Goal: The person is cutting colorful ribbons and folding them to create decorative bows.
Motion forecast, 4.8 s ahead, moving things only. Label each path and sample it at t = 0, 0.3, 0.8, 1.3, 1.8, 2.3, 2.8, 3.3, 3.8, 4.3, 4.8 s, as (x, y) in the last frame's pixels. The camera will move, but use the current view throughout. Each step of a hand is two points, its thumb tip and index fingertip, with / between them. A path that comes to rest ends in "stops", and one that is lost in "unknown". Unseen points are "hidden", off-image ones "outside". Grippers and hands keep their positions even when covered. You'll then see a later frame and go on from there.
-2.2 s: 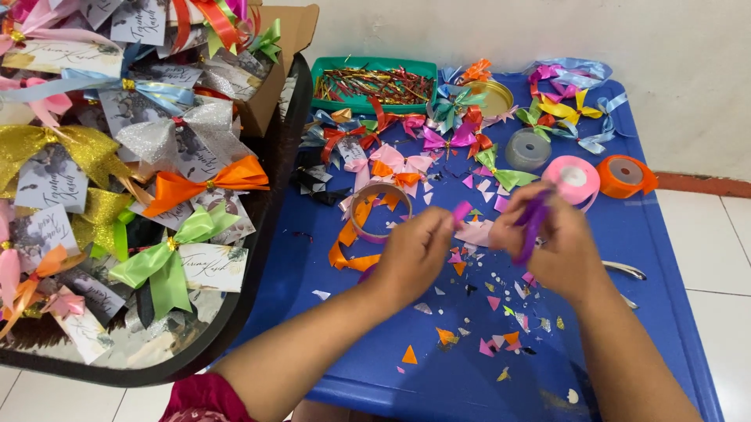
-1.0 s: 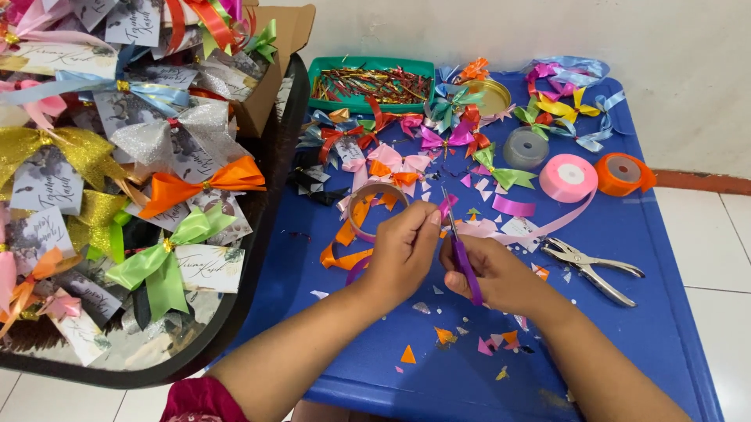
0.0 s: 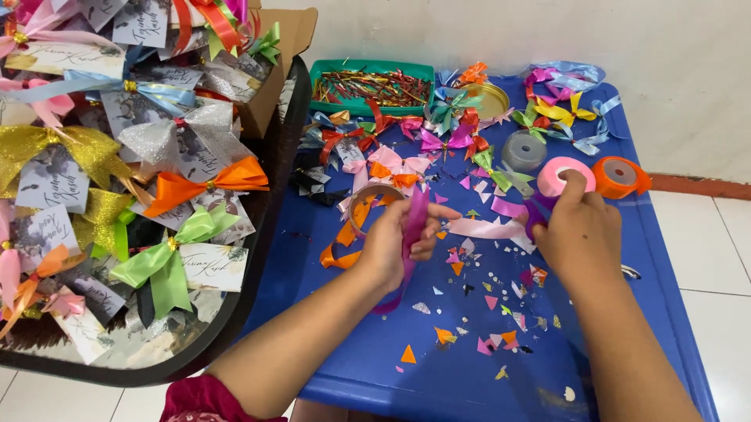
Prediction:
purple-handled scissors: (532, 218) (517, 228) (504, 202) stops
magenta satin ribbon strip: (413, 234) (425, 228) (449, 234) (443, 240) (465, 225) (514, 182) (447, 180) (455, 194) (473, 188) (480, 209) (448, 194)
left hand: (415, 196)/(457, 217) (434, 208)/(441, 216) (460, 229)/(467, 228) (453, 245)/(470, 237) (473, 234)/(458, 212) (430, 186)/(434, 190) (420, 185)/(419, 187) (441, 201)/(434, 191) (444, 195)/(446, 189) (466, 232)/(476, 218) (455, 210)/(457, 210)
right hand: (534, 224)/(565, 179) (509, 248)/(538, 201) (509, 223)/(500, 206) (495, 220)/(492, 221) (462, 234)/(467, 217) (587, 185)/(595, 179) (480, 218)/(477, 209) (439, 239)/(442, 220) (467, 219)/(460, 233) (482, 205)/(488, 198) (454, 226)/(472, 199)

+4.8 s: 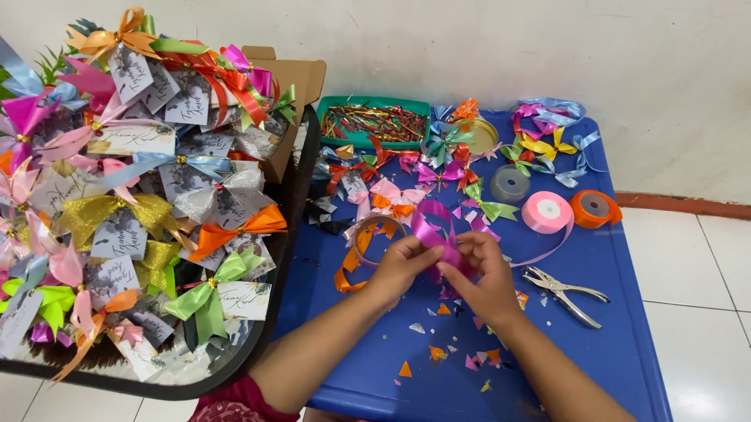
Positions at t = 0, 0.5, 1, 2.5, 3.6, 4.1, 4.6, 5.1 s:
magenta satin ribbon strip: (437, 234) (441, 236) (445, 243) (455, 248) (449, 275) (450, 280) (448, 273) (455, 252)
left hand: (442, 247)/(445, 247) (451, 255)/(449, 257) (452, 266)/(453, 268) (446, 260)/(443, 264) (449, 271)/(456, 263) (459, 276)/(458, 278) (449, 260)/(448, 251) (436, 243)/(432, 253)
right hand: (441, 263)/(456, 239) (459, 246)/(458, 247) (457, 247)/(457, 248) (479, 233)/(468, 227) (459, 267)/(455, 259) (464, 273)/(460, 272) (464, 262)/(455, 250) (464, 256)/(465, 253)

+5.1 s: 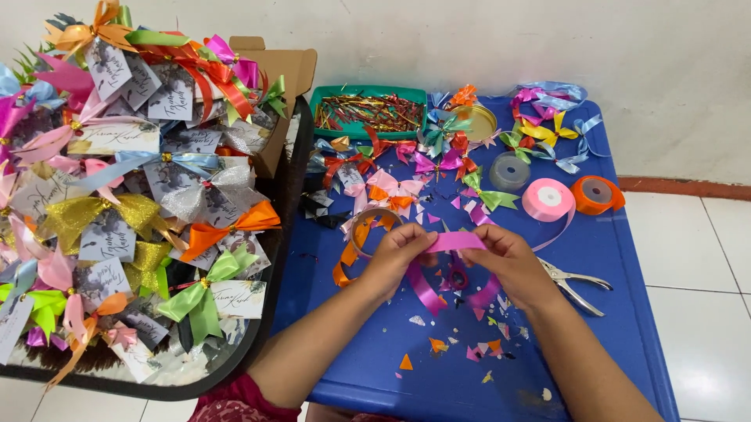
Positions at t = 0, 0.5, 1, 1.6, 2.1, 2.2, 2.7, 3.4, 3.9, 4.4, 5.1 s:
magenta satin ribbon strip: (453, 243) (452, 226) (439, 248) (449, 237) (449, 241) (443, 232) (431, 225) (434, 226) (438, 228) (419, 221) (411, 218)
left hand: (433, 235)/(430, 245) (421, 235)/(425, 222) (431, 240)/(422, 220) (442, 237)/(429, 217) (443, 242)/(445, 241) (444, 246)/(447, 244) (431, 232)/(431, 241) (439, 235)/(436, 243) (446, 246)/(446, 238) (429, 225)/(423, 220) (414, 217)/(407, 218)
right hand: (462, 248)/(463, 244) (492, 229)/(483, 234) (448, 252)/(443, 246) (446, 246)/(444, 247) (460, 246)/(463, 225) (454, 246)/(460, 232) (447, 248)/(448, 243) (458, 238)/(453, 238) (451, 244)/(450, 239) (452, 245)/(452, 231) (463, 251)/(457, 235)

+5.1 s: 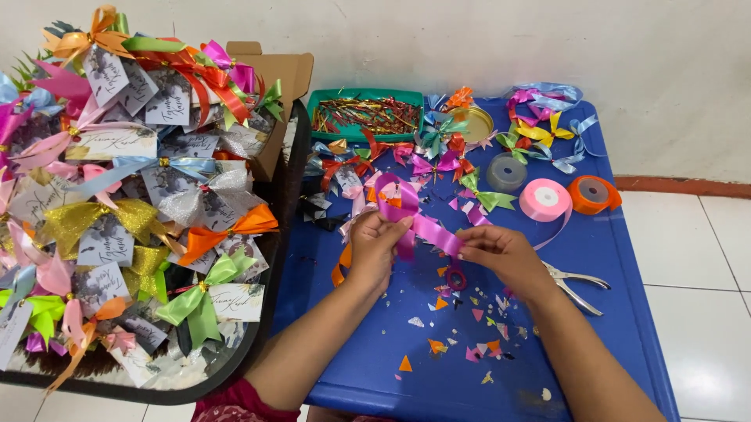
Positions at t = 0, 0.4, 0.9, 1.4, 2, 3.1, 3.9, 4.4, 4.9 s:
purple-handled scissors: (455, 263) (455, 263) (455, 263) (450, 252) (455, 253) (425, 257) (427, 253) (429, 249) (464, 238)
magenta satin ribbon strip: (408, 219) (398, 213) (371, 200) (366, 199) (364, 201) (388, 214) stops
left hand: (411, 218)/(404, 219) (403, 216)/(399, 211) (378, 205)/(364, 195) (378, 203)/(368, 194) (374, 200)/(368, 191) (399, 216)/(394, 204) stops
right hand: (460, 252)/(454, 235) (477, 245)/(474, 234) (552, 285)/(555, 263) (469, 272)/(474, 246) (477, 263)/(466, 238) (425, 268)/(407, 255) (420, 271)/(411, 266) (419, 268)/(414, 270) (436, 249)/(447, 235)

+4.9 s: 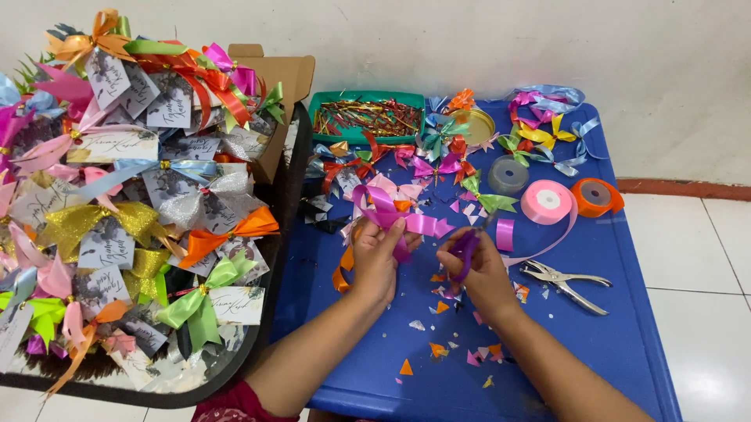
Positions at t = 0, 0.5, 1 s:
purple-handled scissors: (467, 246) (492, 235) (482, 251)
magenta satin ribbon strip: (391, 218) (401, 229) (430, 245)
left hand: (403, 220)/(398, 207) (428, 238)/(404, 219) (430, 240)/(424, 232)
right hand: (438, 252)/(449, 238) (457, 243)/(473, 232) (453, 253)/(469, 237)

